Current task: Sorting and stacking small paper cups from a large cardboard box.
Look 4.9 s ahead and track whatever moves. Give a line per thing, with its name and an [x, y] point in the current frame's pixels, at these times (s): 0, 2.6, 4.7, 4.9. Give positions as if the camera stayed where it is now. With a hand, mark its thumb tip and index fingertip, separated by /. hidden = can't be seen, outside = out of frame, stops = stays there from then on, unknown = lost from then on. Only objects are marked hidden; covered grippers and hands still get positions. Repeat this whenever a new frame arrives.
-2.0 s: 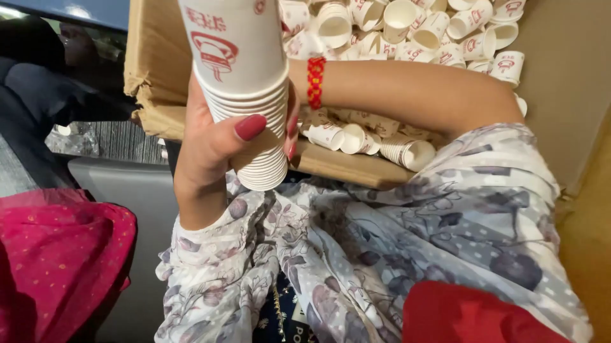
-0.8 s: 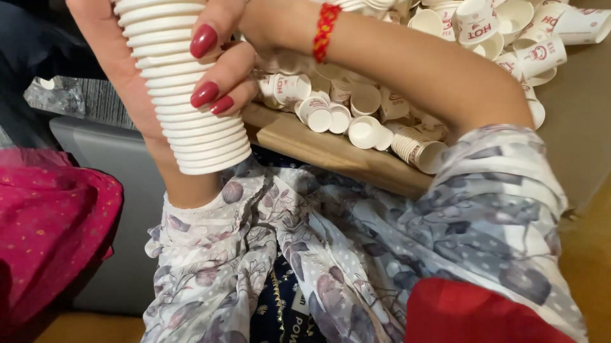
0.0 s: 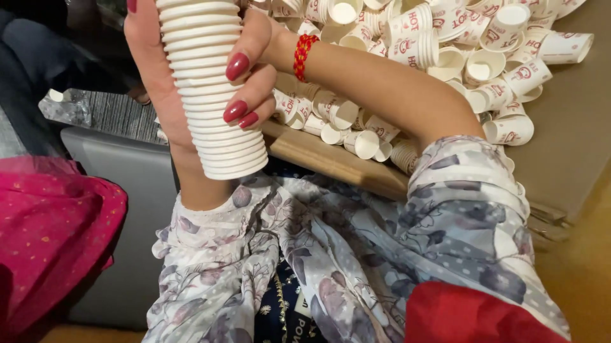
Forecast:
tall stack of paper cups: [212, 76] outside outside outside
left hand: [125, 1]/[215, 47] [256, 8]/outside [282, 5]/outside outside

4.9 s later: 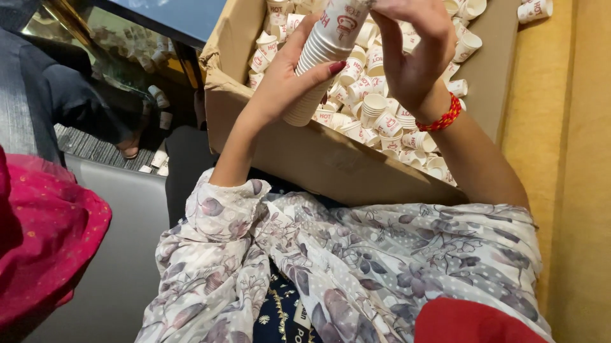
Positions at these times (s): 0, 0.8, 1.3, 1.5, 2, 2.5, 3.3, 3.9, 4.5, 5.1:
tall stack of paper cups: [325, 55] [321, 47] [320, 41] [315, 42] [307, 46] [338, 77] [339, 57] [323, 56] [323, 58] [329, 48]
clear plastic cup sleeve: [347, 13] [341, 16] [332, 19] [325, 28] [307, 47] [340, 80] [341, 57] [325, 56] [324, 58] [331, 47]
left hand: [336, 69]/[328, 18] [335, 63]/outside [307, 38]/[289, 7] [290, 25]/[289, 17] [263, 94]/[273, 79] [307, 36]/[302, 47] [330, 74]/[327, 1] [338, 61]/outside [338, 59]/[331, 1] [330, 61]/[329, 25]
right hand: [378, 13]/[378, 5] [362, 47]/[364, 37] [337, 66]/[334, 50] [333, 73]/[332, 59] [322, 105]/[320, 96] [388, 39]/[381, 38] [380, 19]/[368, 24] [394, 17]/[385, 25] [373, 43]/[361, 20] [331, 57]/[337, 31]

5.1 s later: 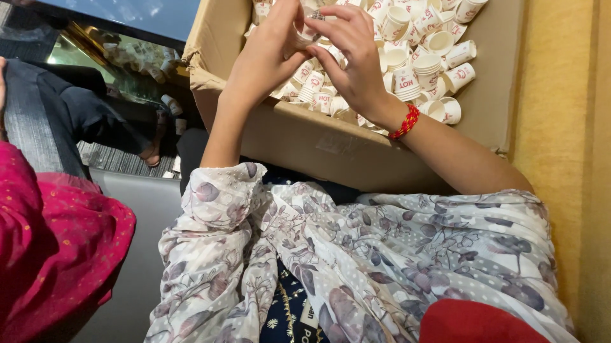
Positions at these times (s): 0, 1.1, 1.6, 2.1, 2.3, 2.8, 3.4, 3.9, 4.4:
tall stack of paper cups: [305, 40] [310, 49] [308, 54] [304, 50] [306, 25] [293, 15] outside outside outside
clear plastic cup sleeve: [307, 38] [313, 49] [308, 54] [304, 50] [306, 25] [293, 15] outside outside outside
left hand: [310, 53]/[302, 15] [298, 64]/[313, 5] [301, 67]/[308, 28] [298, 66]/[304, 31] [309, 57]/outside [302, 30]/outside outside outside outside
right hand: [309, 49]/[310, 21] [306, 58]/[322, 18] [315, 57]/[310, 54] [302, 70]/[307, 62] [324, 29]/[322, 28] [333, 31]/[322, 32] [277, 123]/[257, 76] [280, 149]/[251, 102] [290, 153]/[260, 107]

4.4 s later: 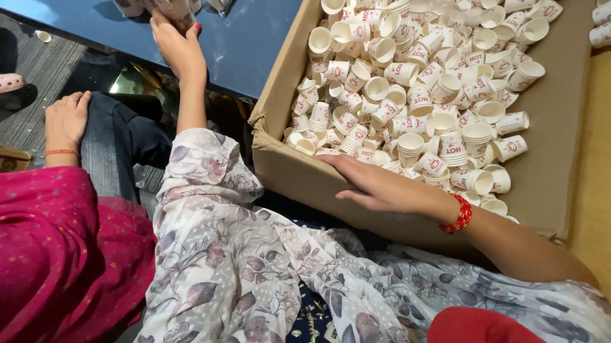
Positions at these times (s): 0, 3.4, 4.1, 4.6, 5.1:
crumpled clear plastic wrapper: hidden [451, 129] [428, 132] [384, 250] [380, 259]
left hand: [199, 26]/[159, 6] [309, 107]/[324, 78] unknown
right hand: [337, 196]/[319, 157] [328, 108]/[323, 94] [461, 140]/[466, 132] [411, 245]/[407, 244] [402, 259]/[400, 257]

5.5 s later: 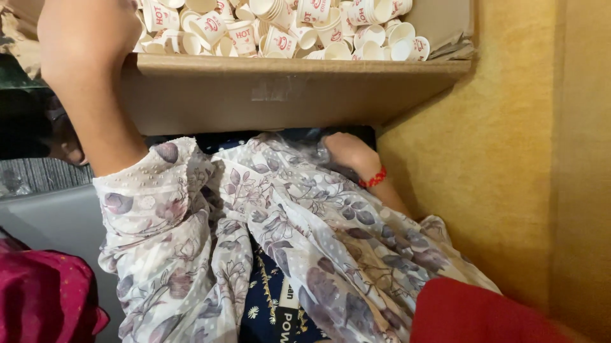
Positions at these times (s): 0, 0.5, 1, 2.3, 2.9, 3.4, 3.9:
short stack of paper cups: hidden hidden hidden outside [174, 2] outside outside
right hand: [322, 156]/[324, 152] outside [276, 23]/outside outside [277, 2]/outside [191, 2]/outside [265, 23]/outside

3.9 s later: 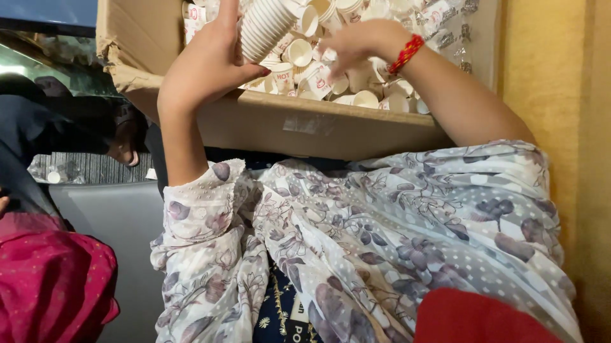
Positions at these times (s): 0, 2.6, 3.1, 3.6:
short stack of paper cups: [264, 27] [264, 39] [274, 37] [273, 29]
right hand: [323, 67]/[325, 46] outside/[290, 3] [309, 73]/[294, 59] outside/[342, 13]

